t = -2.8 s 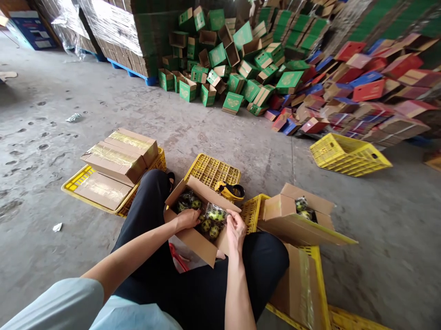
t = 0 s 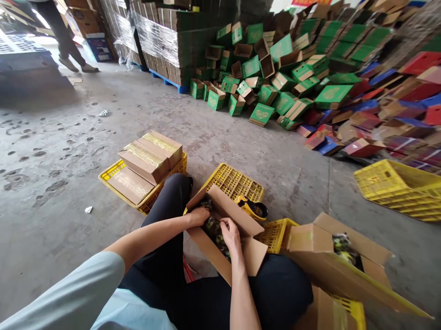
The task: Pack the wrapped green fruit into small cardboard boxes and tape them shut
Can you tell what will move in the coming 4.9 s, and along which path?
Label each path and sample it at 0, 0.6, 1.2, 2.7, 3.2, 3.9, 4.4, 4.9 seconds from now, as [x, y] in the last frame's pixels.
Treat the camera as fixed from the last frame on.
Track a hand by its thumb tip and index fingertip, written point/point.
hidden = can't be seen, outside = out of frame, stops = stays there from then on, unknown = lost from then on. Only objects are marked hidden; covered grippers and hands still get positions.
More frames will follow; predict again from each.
left hand: [204, 219]/[209, 221] [204, 217]/[206, 216] [207, 220]/[209, 211] [197, 220]/[203, 213] [200, 209]/[206, 200] [206, 211]/[205, 207] [202, 213]/[202, 212] [203, 213]/[207, 211]
right hand: [222, 223]/[219, 222] [210, 229]/[209, 219] [222, 217]/[222, 215] [206, 225]/[208, 213] [203, 221]/[204, 212] [202, 223]/[199, 220] stops

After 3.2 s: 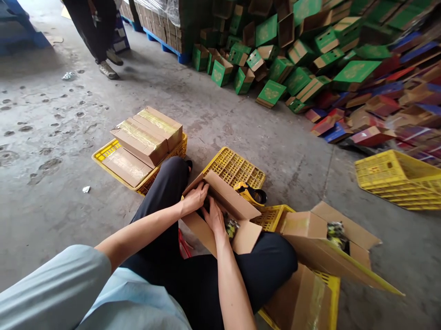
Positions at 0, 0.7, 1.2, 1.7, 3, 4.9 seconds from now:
plastic-wrapped pack of green fruit: [205, 204] hidden hidden hidden [215, 205] [214, 205]
left hand: [201, 195]/[207, 185] [207, 196]/[206, 192] [202, 198]/[203, 197] [204, 198]/[208, 196] [213, 212]/[205, 198] [209, 207]/[209, 205]
right hand: [203, 206]/[204, 196] [203, 207]/[200, 205] [203, 208]/[200, 204] [203, 207]/[201, 202] [218, 197]/[217, 200] [221, 210]/[223, 207]

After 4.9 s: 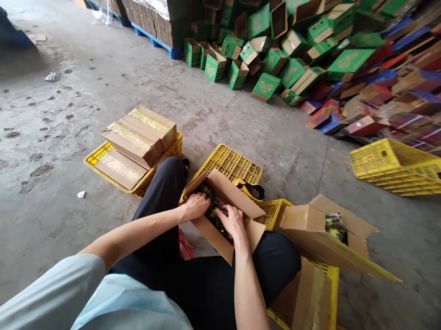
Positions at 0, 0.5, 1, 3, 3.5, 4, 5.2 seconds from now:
plastic-wrapped pack of green fruit: hidden hidden hidden [235, 232] [226, 228] hidden [235, 230]
right hand: [219, 209]/[221, 206] [217, 216]/[219, 204] [222, 206]/[217, 200] [238, 217]/[234, 215] [235, 219]/[230, 218] [222, 220]/[219, 217] [210, 214]/[212, 200]

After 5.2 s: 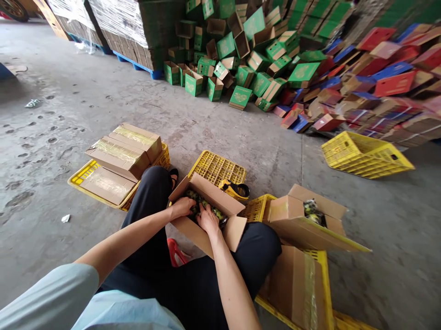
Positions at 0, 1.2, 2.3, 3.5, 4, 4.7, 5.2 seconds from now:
plastic-wrapped pack of green fruit: [198, 207] [203, 212] [202, 213] [202, 211] [203, 209] [203, 209] [204, 214]
left hand: [190, 213]/[192, 207] [193, 198]/[195, 194] [194, 201]/[196, 195] [191, 206]/[199, 201] unknown
right hand: [199, 216]/[200, 202] [211, 218]/[215, 214] [212, 214]/[216, 211] [229, 208]/[224, 202] [233, 203]/[229, 202] stops

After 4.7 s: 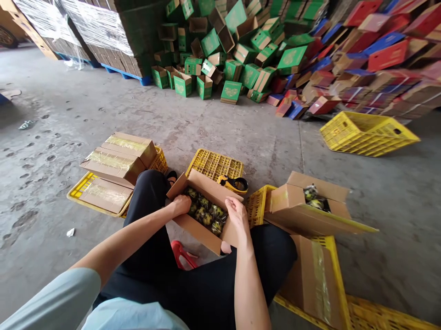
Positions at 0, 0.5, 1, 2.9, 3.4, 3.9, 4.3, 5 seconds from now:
small cardboard box: [205, 211] [206, 211] [206, 212] [208, 200] stops
plastic-wrapped pack of green fruit: [202, 211] [202, 212] hidden [204, 200] stops

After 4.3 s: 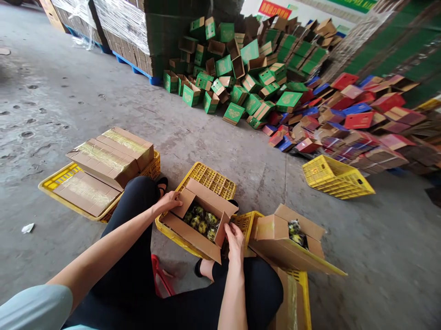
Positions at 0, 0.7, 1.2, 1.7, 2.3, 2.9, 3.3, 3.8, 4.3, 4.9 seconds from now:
left hand: [181, 204]/[182, 200] [181, 204]/[182, 197] [181, 203]/[182, 197] [183, 199]/[187, 189] [186, 200]/[188, 192] [186, 194]/[187, 191] [186, 200]/[187, 190] [187, 201]/[184, 190] [185, 202]/[185, 199] [186, 201]/[186, 199]
right hand: [226, 223]/[227, 221] [223, 222]/[232, 214] [226, 222]/[227, 216] [227, 231]/[223, 218] [220, 246]/[229, 225] [222, 230]/[224, 219] [221, 229]/[223, 216] [220, 229]/[221, 217] [227, 225]/[225, 226] [226, 222]/[228, 222]

